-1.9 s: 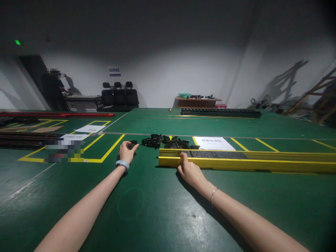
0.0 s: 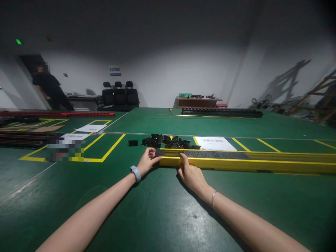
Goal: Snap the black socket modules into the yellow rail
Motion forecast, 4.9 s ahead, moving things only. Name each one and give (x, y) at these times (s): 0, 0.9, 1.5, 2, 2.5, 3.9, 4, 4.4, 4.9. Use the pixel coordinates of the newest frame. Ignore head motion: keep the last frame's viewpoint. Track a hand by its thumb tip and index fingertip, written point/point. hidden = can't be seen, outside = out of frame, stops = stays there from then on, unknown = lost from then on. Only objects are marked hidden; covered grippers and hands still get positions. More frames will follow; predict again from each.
black socket module: (160, 153) (167, 152) (173, 153) (177, 153) stops
black socket module: (133, 143) (133, 143) (133, 143) (136, 143) (135, 147) (156, 150) (156, 151) (158, 153) (158, 153)
left hand: (161, 158)/(155, 152) (161, 157)/(158, 152) (140, 147)/(141, 143) (137, 149)/(136, 140) (135, 149)/(133, 144) (154, 153)/(154, 146) (153, 154)/(154, 146) (155, 154)/(156, 147) (155, 154)/(157, 149)
right hand: (182, 168)/(183, 154) (182, 168)/(182, 154) (178, 168)/(175, 153) (179, 168)/(179, 153) (181, 167)/(181, 153) (181, 168)/(178, 153) stops

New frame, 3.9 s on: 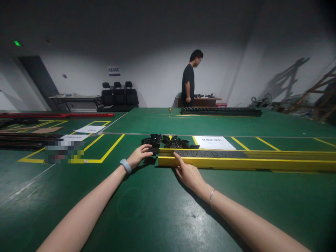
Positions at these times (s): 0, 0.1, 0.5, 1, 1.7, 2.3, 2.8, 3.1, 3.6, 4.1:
black socket module: (154, 150) (154, 151) (156, 153) (156, 153) (156, 153) (155, 152) (155, 152) (156, 152) (164, 152) (167, 152)
left hand: (152, 154)/(153, 146) (151, 154)/(153, 146) (153, 154)/(155, 147) (153, 154)/(156, 149) (155, 156)/(156, 149) (152, 155)/(152, 149) (153, 155)/(153, 150) (153, 155)/(154, 149) (155, 156)/(157, 151) (159, 162)/(163, 156)

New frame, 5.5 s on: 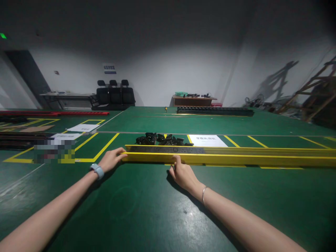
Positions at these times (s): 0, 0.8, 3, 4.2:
long yellow rail: (228, 157) (213, 157) stops
black socket module: (200, 150) (169, 151) stops
left hand: (128, 155)/(127, 156) (168, 161)/(167, 150) (166, 162)/(168, 150) (165, 162)/(167, 149)
right hand: (172, 167)/(173, 158) (174, 147)/(179, 154) (170, 149)/(177, 152) (173, 161)/(168, 154)

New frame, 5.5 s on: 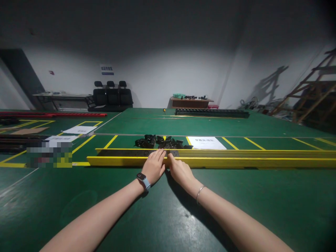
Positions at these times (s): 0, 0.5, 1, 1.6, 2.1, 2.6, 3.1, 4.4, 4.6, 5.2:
black socket module: (174, 153) (174, 153) (177, 154) (178, 153) (179, 153) (186, 153) hidden (194, 154) stops
black socket module: hidden hidden hidden hidden hidden hidden hidden (162, 154) (168, 154) (174, 153)
right hand: (174, 165)/(170, 159) (174, 164)/(170, 159) (175, 162)/(173, 156) (175, 164)/(174, 157) (176, 163)/(175, 157) (182, 163)/(182, 158) unknown

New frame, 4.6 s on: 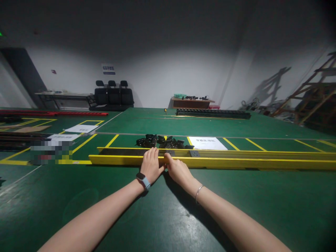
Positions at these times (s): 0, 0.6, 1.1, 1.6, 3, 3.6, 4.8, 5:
black socket module: (170, 153) (175, 153) (183, 153) (185, 153) (200, 153) stops
black socket module: hidden hidden hidden hidden (173, 153) (176, 153) (192, 152) (192, 153)
left hand: (163, 164)/(159, 150) (164, 163)/(159, 150) (164, 163)/(158, 151) (163, 162)/(163, 152) (162, 162)/(154, 149) (152, 160)/(144, 151) (162, 162)/(162, 152) (161, 162)/(163, 152)
right hand: (169, 165)/(165, 156) (173, 165)/(171, 157) (178, 162)/(178, 156) (175, 163)/(177, 153) (169, 166)/(165, 156) (173, 165)/(172, 156) (181, 158)/(181, 157) (169, 160)/(170, 150)

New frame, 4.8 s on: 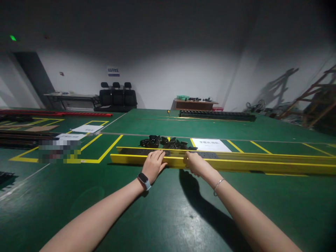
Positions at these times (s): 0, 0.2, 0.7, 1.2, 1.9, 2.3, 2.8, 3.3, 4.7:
long yellow rail: (223, 162) (223, 162) (224, 161) (226, 162) (224, 161) (221, 161) (222, 161) (224, 161) (230, 162)
left hand: (166, 163)/(166, 153) (165, 163)/(167, 153) (164, 161)/(162, 153) (165, 161)/(160, 153) (165, 161)/(164, 155) (164, 161)/(163, 149) (164, 160)/(158, 149) (160, 163)/(147, 150) (151, 159)/(137, 149)
right hand: (185, 159)/(185, 159) (173, 161)/(174, 151) (170, 167)/(168, 155) (177, 162)/(178, 158) (171, 165)/(174, 153) (165, 169)/(164, 154) (167, 167)/(163, 154) (171, 166)/(169, 156) (184, 162)/(180, 160)

